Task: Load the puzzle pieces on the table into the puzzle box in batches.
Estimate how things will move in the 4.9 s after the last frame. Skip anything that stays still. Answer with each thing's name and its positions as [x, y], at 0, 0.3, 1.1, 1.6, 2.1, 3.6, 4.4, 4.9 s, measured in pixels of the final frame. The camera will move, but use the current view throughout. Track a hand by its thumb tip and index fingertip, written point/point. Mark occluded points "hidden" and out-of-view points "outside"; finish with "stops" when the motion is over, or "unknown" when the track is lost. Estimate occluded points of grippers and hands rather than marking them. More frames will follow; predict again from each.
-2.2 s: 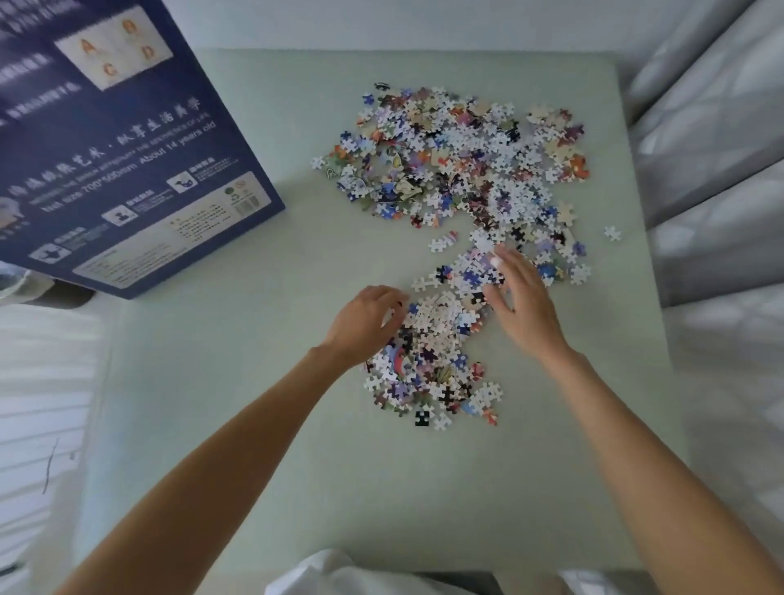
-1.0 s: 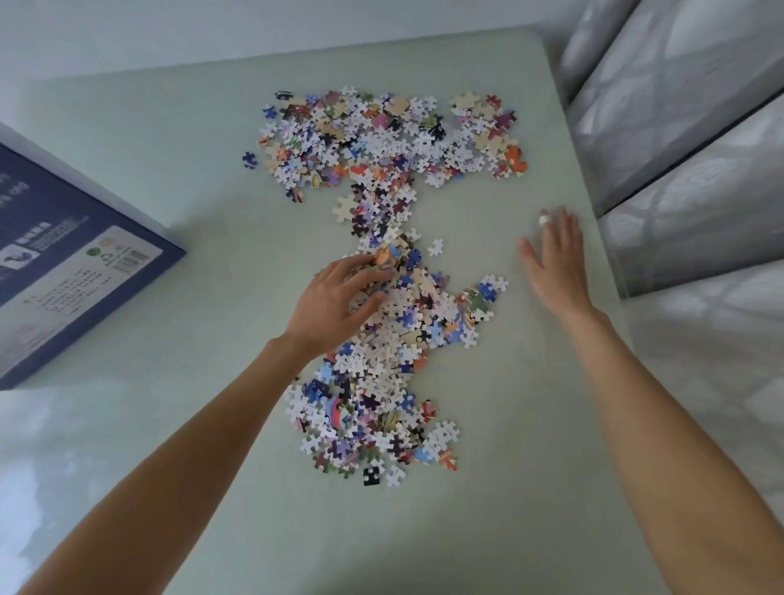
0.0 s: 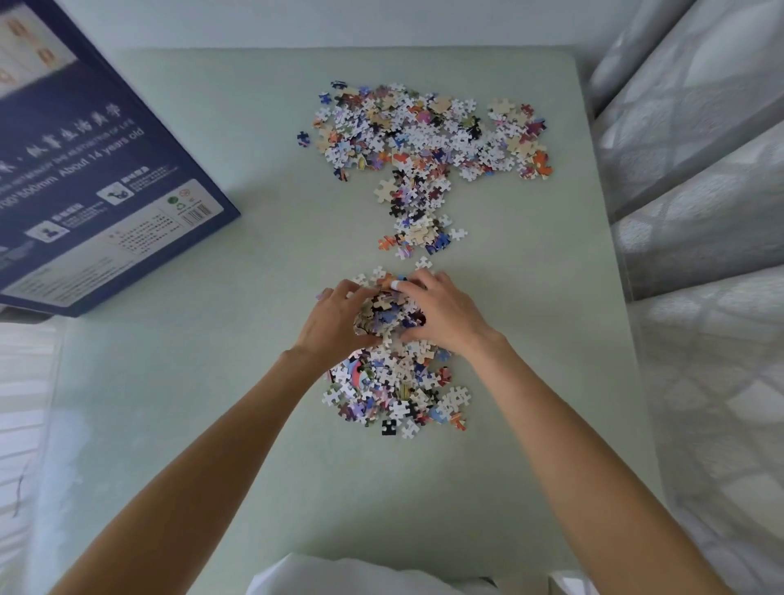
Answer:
handful of puzzle pieces: [371, 314] [360, 306] [228, 302] hidden hidden hidden hidden hidden
handful of puzzle pieces: [402, 313] [392, 302] [385, 271] outside outside hidden hidden hidden
left hand: [381, 337]/[379, 287] [356, 315]/[354, 283] [252, 317]/[240, 284] unknown
right hand: [398, 333]/[394, 276] [394, 310]/[390, 276] [368, 298]/[387, 250] outside outside outside [478, 165]/[505, 148] [391, 210]/[408, 147]

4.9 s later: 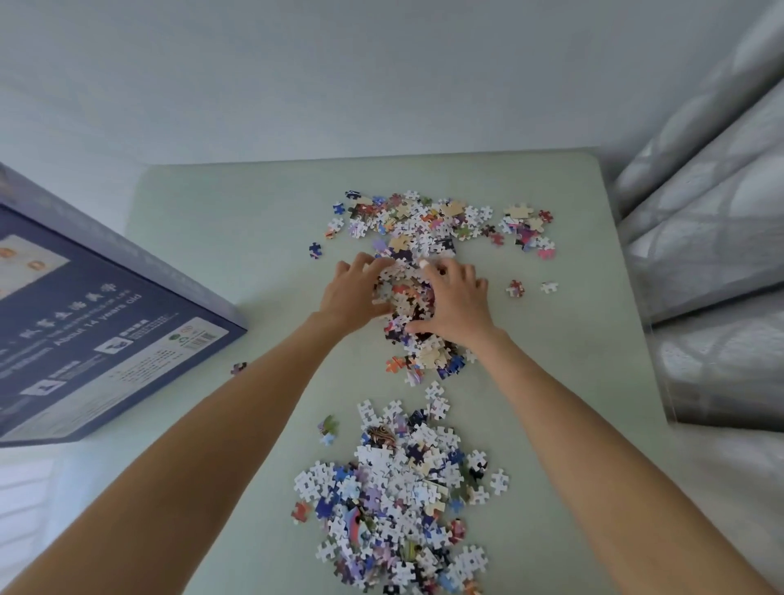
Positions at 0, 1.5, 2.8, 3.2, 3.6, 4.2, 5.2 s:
pile of puzzle pieces: [398, 497] [398, 497] [398, 497] [398, 497] [398, 497] [398, 497] [365, 546]
handful of puzzle pieces: [390, 288] [370, 299] outside outside outside hidden hidden
handful of puzzle pieces: [418, 294] [442, 320] hidden outside outside hidden hidden
left hand: [396, 305]/[393, 256] [378, 309]/[375, 289] outside outside outside outside [300, 492]/[267, 439]
right hand: [402, 326]/[421, 260] [430, 329]/[439, 299] unknown

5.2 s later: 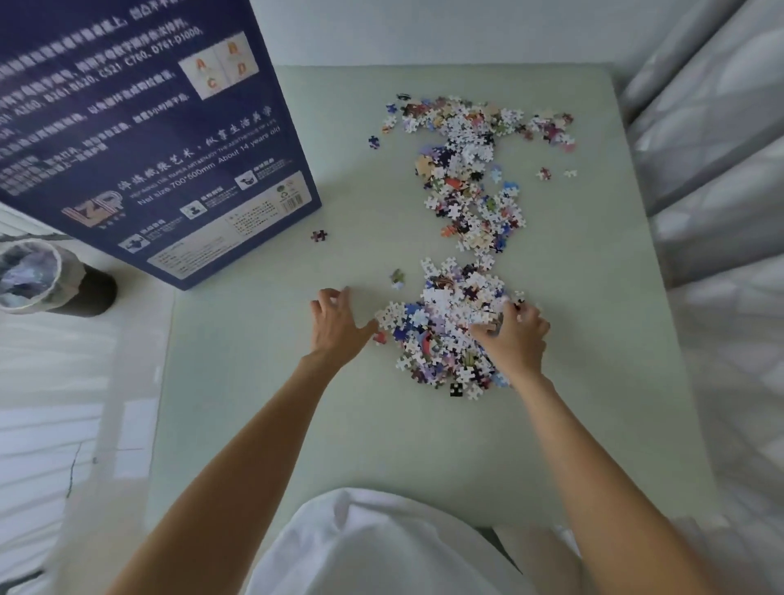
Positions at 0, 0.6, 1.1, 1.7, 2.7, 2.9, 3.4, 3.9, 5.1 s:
pile of puzzle pieces: [451, 325] [444, 332] [430, 296] stops
handful of puzzle pieces: hidden [422, 323] [403, 319] [377, 317] outside outside hidden hidden hidden
handful of puzzle pieces: hidden [452, 315] [453, 309] [474, 302] outside outside outside hidden hidden
left hand: [380, 319]/[347, 286] [434, 347]/[417, 298] [409, 324]/[407, 306] [393, 323]/[385, 313] outside outside outside outside [419, 128]/[396, 95]
right hand: [470, 323]/[502, 303] [436, 334]/[459, 273] [442, 313]/[455, 290] [466, 308]/[471, 293] outside outside outside outside [538, 122]/[550, 117]

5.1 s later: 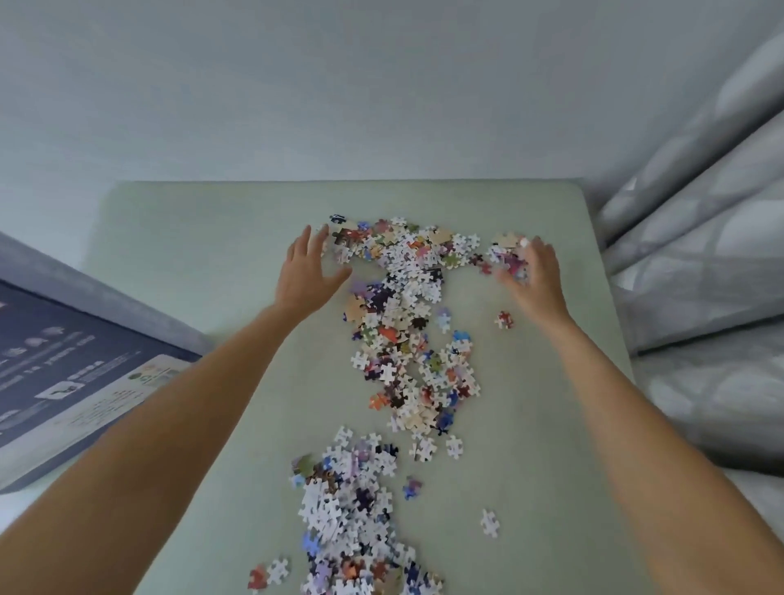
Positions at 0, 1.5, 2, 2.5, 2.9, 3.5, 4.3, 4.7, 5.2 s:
pile of puzzle pieces: [349, 515] [341, 570] [331, 584] outside outside stops
handful of puzzle pieces: hidden [311, 461] [272, 464] [295, 471] [289, 468] [145, 551] outside hidden hidden
handful of puzzle pieces: hidden hidden hidden [341, 469] [354, 458] [344, 523] hidden outside hidden
left hand: [350, 264]/[324, 224] [323, 467]/[327, 442] [290, 470]/[291, 443] [303, 498]/[296, 437] [287, 469]/[290, 453] [164, 554]/[177, 517] outside outside unknown
right hand: [492, 266]/[511, 250] [352, 498]/[371, 432] [348, 499]/[372, 445] [329, 488]/[349, 438] [353, 466]/[360, 454] [323, 543]/[334, 515] unknown

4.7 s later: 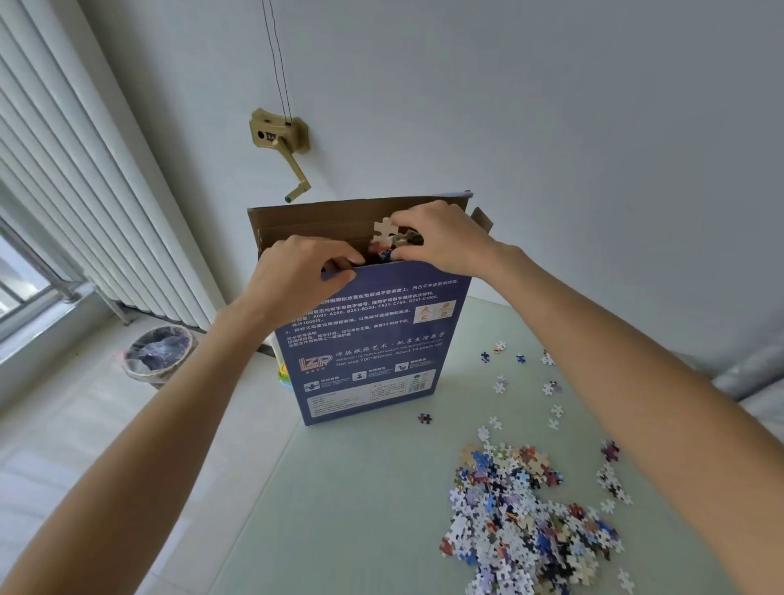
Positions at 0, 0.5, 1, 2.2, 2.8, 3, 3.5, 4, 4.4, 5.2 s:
pile of puzzle pieces: [521, 521] [521, 521] [521, 521] [512, 535] stops
handful of puzzle pieces: hidden hidden hidden [495, 554] [465, 542] [465, 539] [479, 370] [357, 244] hidden hidden
handful of puzzle pieces: hidden hidden hidden [525, 549] [533, 531] [562, 535] [574, 414] [458, 206] [398, 233] [410, 238]
left hand: [352, 267]/[360, 254] [360, 270]/[361, 256] [486, 521]/[485, 451] [498, 563]/[494, 525] [471, 546]/[472, 541] [478, 545]/[475, 527] [485, 377]/[488, 353] [362, 243]/[361, 229] [361, 255]/[366, 249] [360, 259]/[368, 258]
right hand: [387, 250]/[387, 230] [404, 249]/[398, 238] [570, 579]/[575, 537] [526, 562]/[524, 522] [523, 536]/[527, 521] [546, 536]/[553, 513] [567, 421]/[574, 436] [453, 213]/[459, 206] [399, 243]/[405, 221] [405, 244]/[405, 231]

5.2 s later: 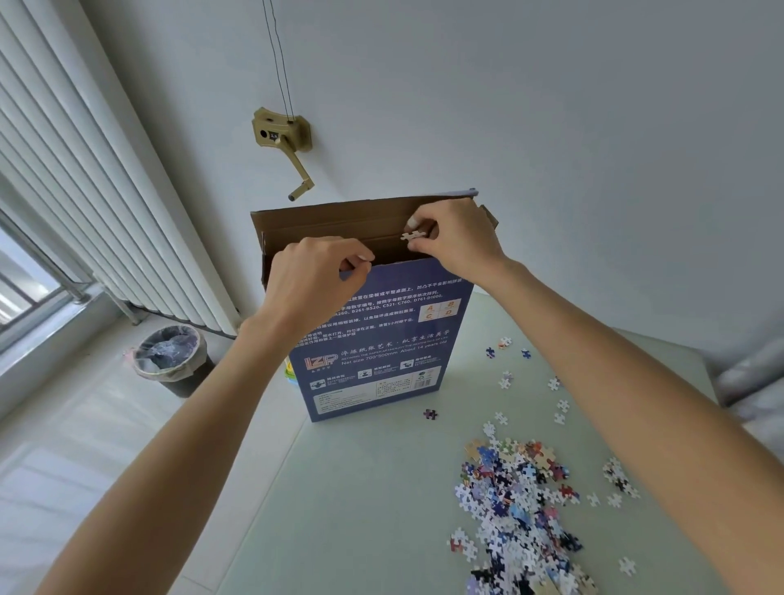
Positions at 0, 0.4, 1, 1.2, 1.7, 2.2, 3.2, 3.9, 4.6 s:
pile of puzzle pieces: [517, 518] [517, 518] [517, 518] [517, 518] [522, 555] [526, 571] [530, 561] stops
handful of puzzle pieces: hidden hidden hidden hidden [495, 499] [484, 515] [494, 504] [489, 487] [358, 226]
handful of puzzle pieces: hidden hidden hidden hidden [523, 507] [511, 516] [528, 506] [570, 513] [458, 221]
left hand: [364, 256]/[371, 255] [367, 257]/[372, 243] [471, 478]/[464, 432] [469, 461]/[453, 417] [515, 535]/[495, 460] [493, 541]/[488, 491] [499, 508]/[495, 484] [502, 494]/[500, 483] [356, 226]/[356, 215]
right hand: [408, 241]/[408, 227] [434, 230]/[416, 222] [580, 541]/[579, 501] [595, 534]/[608, 499] [505, 538]/[520, 467] [499, 551]/[503, 472] [530, 520]/[525, 494] [556, 518]/[563, 496] [443, 228]/[451, 204]

